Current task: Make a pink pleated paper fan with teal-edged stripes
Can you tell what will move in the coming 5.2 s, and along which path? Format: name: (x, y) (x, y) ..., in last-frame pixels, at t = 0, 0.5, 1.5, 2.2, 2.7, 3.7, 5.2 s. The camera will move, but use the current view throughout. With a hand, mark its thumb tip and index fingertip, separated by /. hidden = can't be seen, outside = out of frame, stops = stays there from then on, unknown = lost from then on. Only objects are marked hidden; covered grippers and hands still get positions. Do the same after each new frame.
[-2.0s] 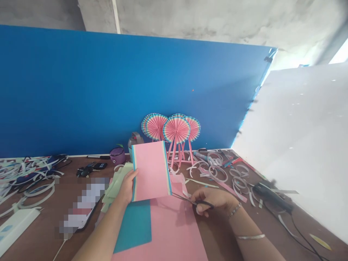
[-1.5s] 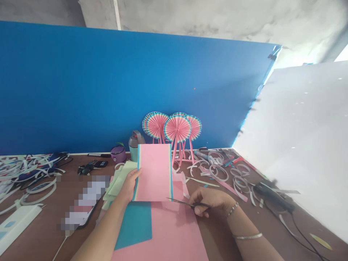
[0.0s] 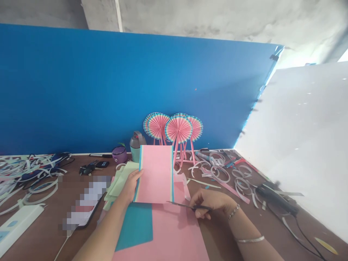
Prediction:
pink paper sheet with teal-striped edges: (156, 174) (155, 174) (155, 174) (156, 174) (156, 174) (156, 175) (163, 162)
black-handled scissors: (191, 207) (191, 207) (191, 208) (191, 207) (191, 207) (190, 208) (201, 177)
left hand: (147, 170)/(149, 170) (147, 170)/(149, 170) (147, 170)/(149, 170) (147, 170)/(150, 170) (148, 170)/(150, 170) (148, 171)/(150, 171) (156, 166)/(157, 161)
right hand: (197, 220)/(195, 217) (197, 220)/(195, 217) (197, 220)/(193, 217) (197, 220)/(192, 217) (197, 221)/(191, 216) (198, 222)/(191, 218) (206, 173)/(209, 165)

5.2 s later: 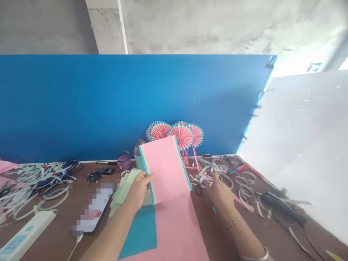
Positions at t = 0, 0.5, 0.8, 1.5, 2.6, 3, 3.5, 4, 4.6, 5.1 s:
pink paper sheet with teal-striped edges: (165, 170) (167, 198) (175, 196) (171, 211) (170, 211) (170, 212) (172, 203) (172, 201) (171, 199) (172, 198)
pale green paper sheet: (130, 183) (130, 183) (130, 183) (133, 176) (137, 154) (147, 159) (151, 160) stops
pleated pink paper: hidden hidden hidden (142, 185) (142, 185) (142, 185) (142, 185) (132, 195) stops
left hand: (158, 173)/(159, 169) (151, 194)/(155, 183) (153, 207)/(156, 191) (129, 183)/(131, 182) (121, 161)/(119, 154) (139, 163)/(141, 157) (161, 216)/(168, 198) (145, 195)/(148, 193) (162, 233)/(162, 230) (157, 221)/(156, 229)
right hand: (208, 180)/(210, 172) (189, 198)/(181, 195) (202, 193)/(191, 188) (197, 229)/(192, 228) (193, 236)/(189, 238) (193, 236)/(188, 237) (190, 226)/(186, 230) (194, 226)/(185, 226) (190, 223)/(187, 227) (192, 219)/(197, 226)

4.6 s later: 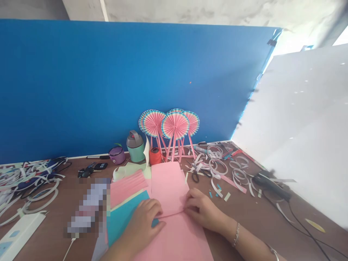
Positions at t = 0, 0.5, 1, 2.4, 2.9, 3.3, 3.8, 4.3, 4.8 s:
pink paper sheet with teal-striped edges: (169, 188) (169, 187) (169, 188) (170, 188) (170, 188) (171, 179) (175, 185) (165, 185) (166, 185)
left hand: (161, 221)/(161, 218) (156, 210)/(155, 218) (154, 210)/(153, 218) (139, 219)/(160, 220) (140, 206)/(148, 214) (151, 203)/(150, 210) (158, 199)/(165, 195) (164, 208)/(168, 210) (153, 208)/(153, 216)
right hand: (188, 209)/(185, 213) (190, 205)/(195, 211) (193, 205)/(195, 208) (200, 209)/(189, 213) (192, 207)/(193, 213) (197, 200)/(194, 204) (194, 207)/(189, 203) (184, 201)/(183, 206) (187, 202)/(188, 207)

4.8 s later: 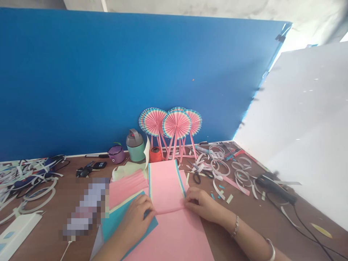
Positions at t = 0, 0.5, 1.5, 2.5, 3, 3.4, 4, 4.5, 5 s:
pink paper sheet with teal-striped edges: (166, 186) (166, 185) (166, 185) (165, 181) (172, 189) (175, 195) (165, 187) stops
left hand: (154, 210)/(153, 219) (151, 205)/(148, 213) (149, 213)/(169, 206) (139, 209)/(146, 217) (167, 200)/(165, 216) (160, 207)/(171, 196) (165, 213)/(171, 213) (153, 212)/(155, 217) (149, 207)/(149, 212)
right hand: (188, 204)/(189, 209) (187, 202)/(192, 205) (188, 204)/(180, 203) (192, 201)/(189, 206) (184, 221)/(179, 225) (196, 213)/(197, 203) (187, 210)/(181, 205) (188, 207)/(189, 211) (189, 202)/(193, 207)

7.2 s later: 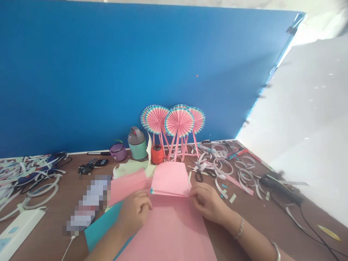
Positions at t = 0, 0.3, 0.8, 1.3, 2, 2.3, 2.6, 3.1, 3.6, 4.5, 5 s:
pink paper sheet with teal-striped edges: (171, 180) (164, 190) (164, 184) (166, 186) (170, 183) (169, 184) (169, 182) (169, 182) (168, 182) (169, 181) (162, 186)
left hand: (145, 204)/(151, 212) (165, 205)/(166, 218) (161, 208)/(173, 193) (156, 210)/(157, 216) (153, 201)/(155, 207) (154, 201)/(153, 208) (153, 198)/(152, 204) (152, 199)/(152, 204) (151, 200)/(160, 197) (140, 201)/(148, 207) (166, 206)/(162, 220)
right hand: (196, 198)/(191, 202) (186, 217)/(180, 220) (185, 214)/(180, 213) (190, 203)/(184, 207) (192, 197)/(193, 202) (191, 196)/(196, 202) (190, 194)/(195, 200) (191, 195)/(195, 200) (191, 196)/(191, 197) (192, 198)/(189, 202) (187, 216)/(177, 218)

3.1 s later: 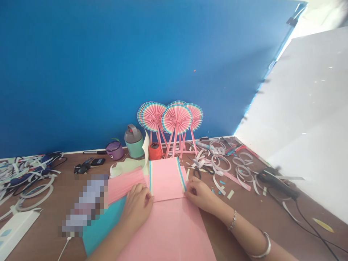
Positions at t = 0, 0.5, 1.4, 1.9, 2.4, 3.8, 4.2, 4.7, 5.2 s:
pink paper sheet with teal-striped edges: (166, 180) (166, 180) (167, 178) (160, 184) (161, 185) (166, 184) stops
left hand: (150, 197)/(150, 202) (149, 199)/(157, 195) (138, 199)/(145, 206) (164, 204)/(160, 218) (157, 202)/(168, 188) (149, 199)/(148, 207) stops
right hand: (189, 193)/(193, 197) (189, 193)/(189, 194) (190, 195)/(187, 199) (184, 213)/(175, 215) (183, 211)/(178, 208) (189, 194)/(184, 195) stops

